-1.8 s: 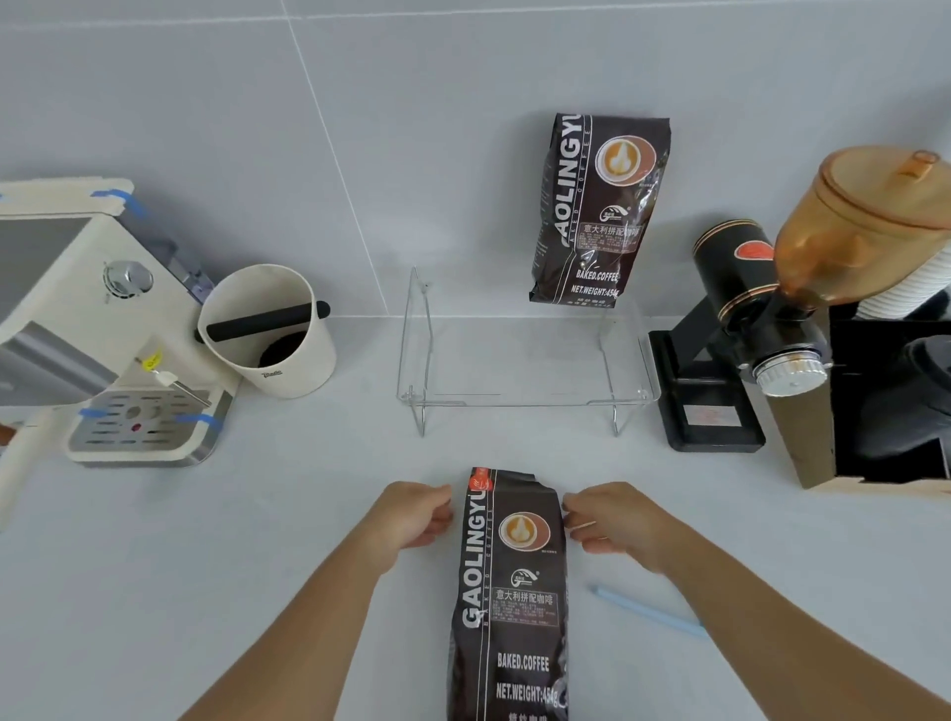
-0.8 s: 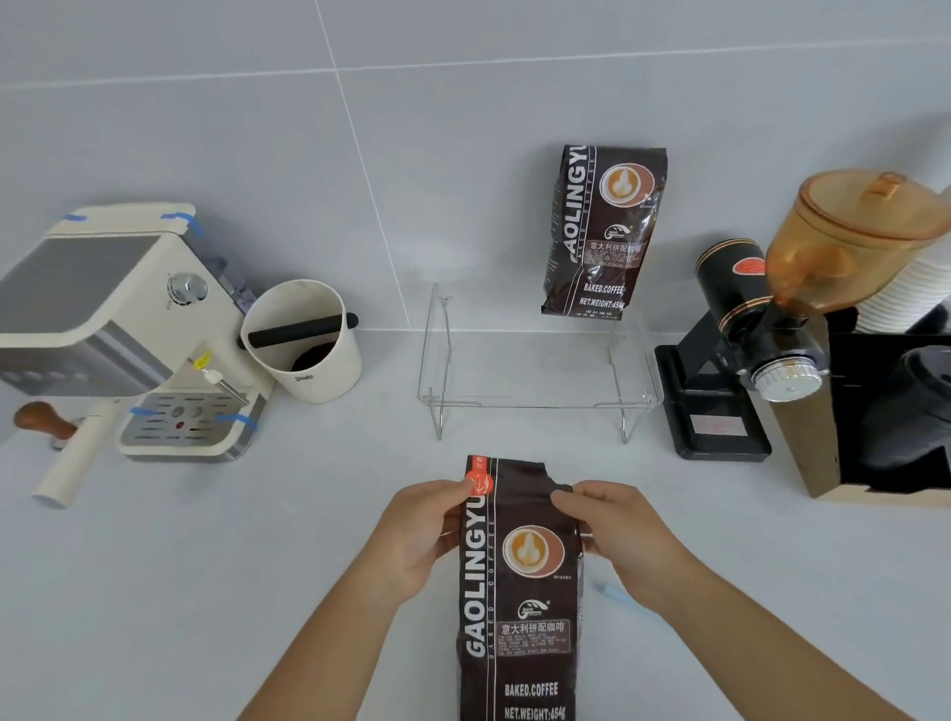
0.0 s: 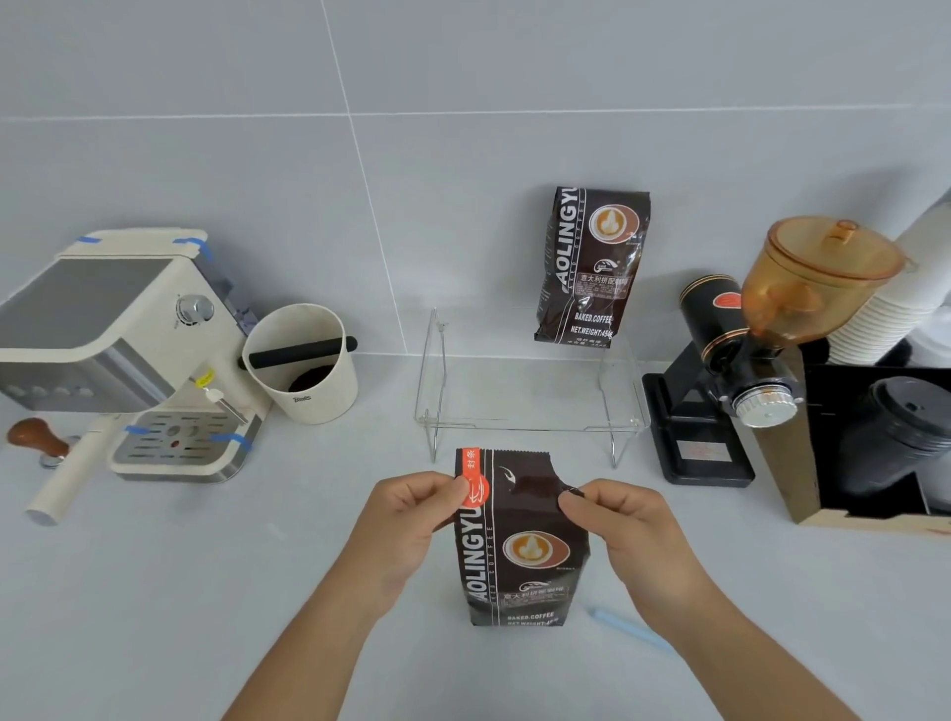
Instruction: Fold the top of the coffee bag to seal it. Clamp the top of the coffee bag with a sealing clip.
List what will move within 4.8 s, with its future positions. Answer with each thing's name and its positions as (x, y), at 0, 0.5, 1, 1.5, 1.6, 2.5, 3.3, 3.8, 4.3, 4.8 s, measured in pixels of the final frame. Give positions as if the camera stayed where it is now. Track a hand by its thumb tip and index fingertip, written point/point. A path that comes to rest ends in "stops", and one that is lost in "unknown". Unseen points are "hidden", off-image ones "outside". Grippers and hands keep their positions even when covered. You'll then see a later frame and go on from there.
dark brown coffee bag: (520, 547) (519, 542) (515, 561) (521, 570) (525, 573) (530, 586) (527, 579) (528, 572) (532, 565) (526, 561)
light blue sealing clip: (632, 629) (632, 629) (632, 629) (632, 629) (632, 629) (632, 629) (654, 609) (655, 551) (573, 479) (522, 510)
left hand: (472, 481)/(485, 498) (475, 474)/(464, 441) (473, 498)/(482, 473) (477, 499)/(484, 488) (487, 534)/(492, 497) (469, 527)/(491, 527) (453, 533)/(471, 525) (454, 524)/(477, 514) (465, 503)/(489, 494) (461, 505)/(461, 500)
right hand: (562, 500)/(564, 526) (548, 475)/(545, 448) (531, 503)/(519, 491) (536, 494)/(534, 491) (534, 491)/(530, 492) (580, 535)/(555, 523) (703, 628)/(705, 646) (714, 582)/(708, 584) (639, 495)/(639, 496) (582, 496)/(580, 499)

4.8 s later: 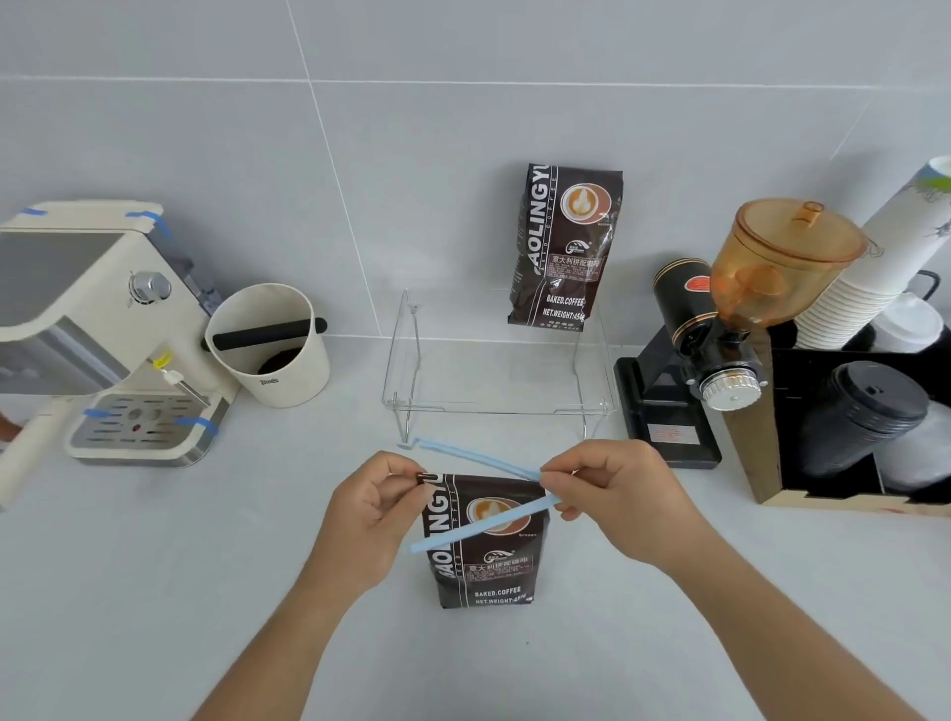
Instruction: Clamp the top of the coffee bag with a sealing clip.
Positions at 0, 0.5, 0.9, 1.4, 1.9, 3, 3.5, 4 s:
dark brown coffee bag: (486, 544) (484, 544) (484, 547) (480, 552) (479, 558) (481, 571) (478, 558) (474, 545)
light blue sealing clip: (483, 494) (480, 505) (475, 501) (471, 495) (468, 505) (473, 524) (465, 499) (463, 486)
left hand: (424, 489)/(423, 484) (425, 488)/(423, 486) (421, 495)/(423, 486) (406, 513)/(388, 485) (411, 508)/(421, 483) (433, 518)/(437, 508) (433, 558)/(437, 507) (453, 609)/(449, 552)
right hand: (543, 479)/(540, 482) (543, 511)/(530, 494) (525, 525)/(524, 492) (528, 514)/(526, 489) (530, 512)/(528, 497) (536, 531)/(532, 511) (526, 563)/(518, 499) (511, 588)/(511, 518)

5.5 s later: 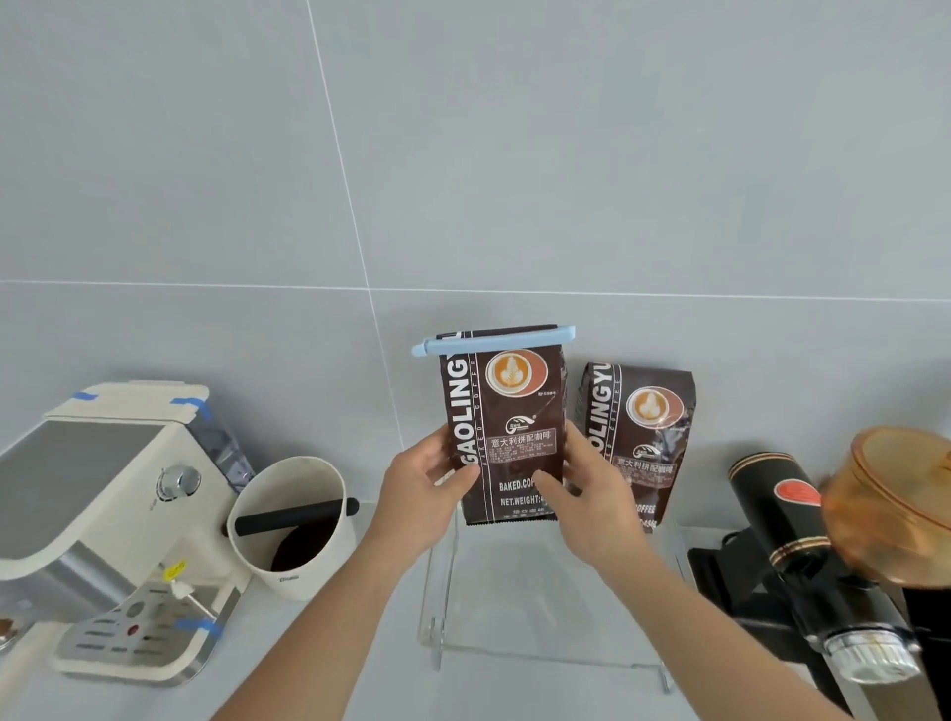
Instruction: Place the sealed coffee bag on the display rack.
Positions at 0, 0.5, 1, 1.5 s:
light blue sealing clip: (495, 342) (500, 365) (498, 357) (498, 356)
right hand: (541, 480)/(543, 416) (530, 478)/(533, 424) (529, 461)/(534, 416) (529, 465)/(528, 421)

